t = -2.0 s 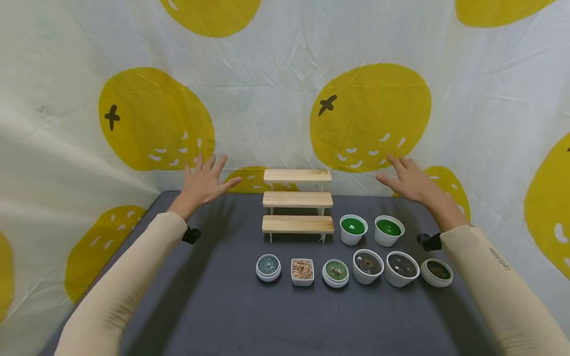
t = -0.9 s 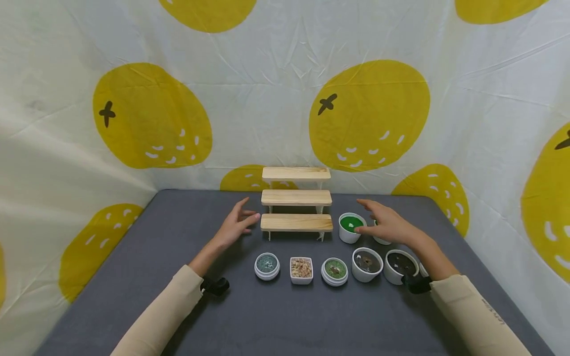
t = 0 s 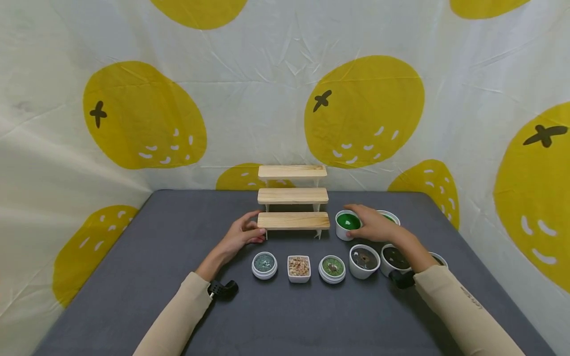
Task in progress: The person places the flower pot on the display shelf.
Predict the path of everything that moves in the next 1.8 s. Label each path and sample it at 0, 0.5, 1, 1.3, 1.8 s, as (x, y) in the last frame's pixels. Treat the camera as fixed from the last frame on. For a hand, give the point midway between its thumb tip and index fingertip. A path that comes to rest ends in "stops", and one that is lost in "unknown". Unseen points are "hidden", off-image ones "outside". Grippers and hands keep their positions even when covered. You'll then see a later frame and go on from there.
white pot with bright green filling: (348, 225) (349, 220) (344, 204) (337, 191) (317, 171)
right hand: (351, 220) (352, 216) (347, 199) (339, 186) (320, 167)

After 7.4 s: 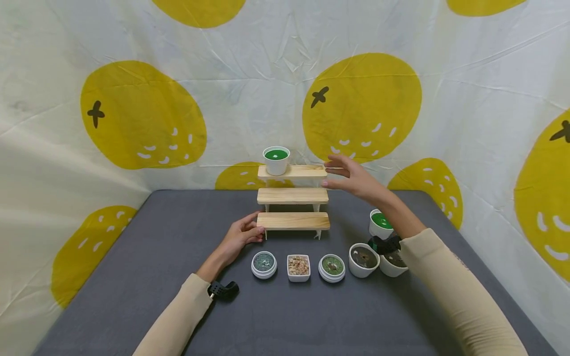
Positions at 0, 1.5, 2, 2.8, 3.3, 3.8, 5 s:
right hand: (331, 169) (387, 201) (391, 203) (391, 217) stops

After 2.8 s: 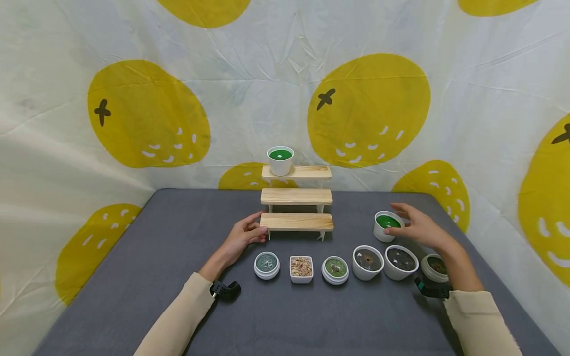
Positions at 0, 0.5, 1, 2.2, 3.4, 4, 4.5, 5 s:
white pot with bright green filling: (387, 226) (388, 226) (387, 226) (388, 224) (385, 217) (381, 215) (377, 216) (375, 211)
right hand: (394, 218) (392, 222) (393, 222) (393, 219) (390, 213) (386, 211) (384, 210) (382, 206)

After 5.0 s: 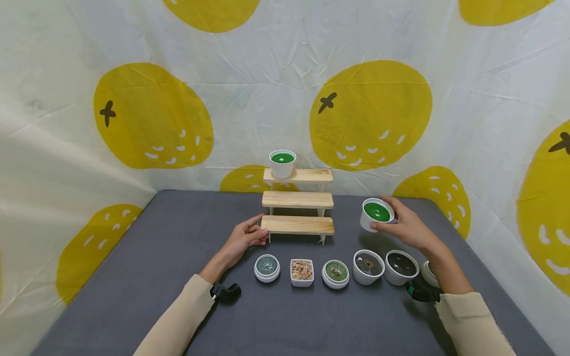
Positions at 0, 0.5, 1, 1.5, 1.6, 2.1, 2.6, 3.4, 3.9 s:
white pot with bright green filling: (376, 215) (375, 211) (371, 207) (369, 205) (368, 204) (362, 204) (355, 199) (348, 193) (343, 187)
right hand: (383, 210) (381, 206) (377, 203) (374, 200) (373, 200) (367, 199) (360, 195) (351, 188) (346, 184)

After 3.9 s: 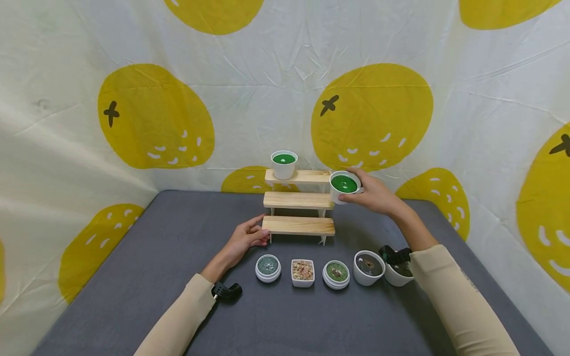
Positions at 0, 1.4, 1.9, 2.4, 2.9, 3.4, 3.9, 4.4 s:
white pot with bright green filling: (344, 187) (327, 178) (323, 173) (320, 168) stops
right hand: (347, 184) (331, 174) (326, 169) (323, 163) (324, 162) stops

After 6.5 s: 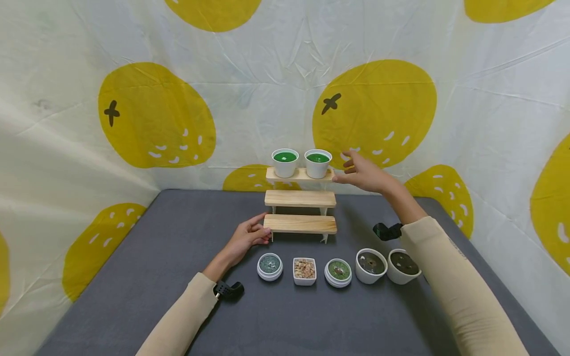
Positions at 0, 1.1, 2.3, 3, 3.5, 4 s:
shallow round white pot with dark green filling: hidden (441, 272) (441, 272) (440, 271) (435, 259) (428, 246)
right hand: (344, 164) (386, 197) (444, 265) (440, 271) (435, 259) (427, 245)

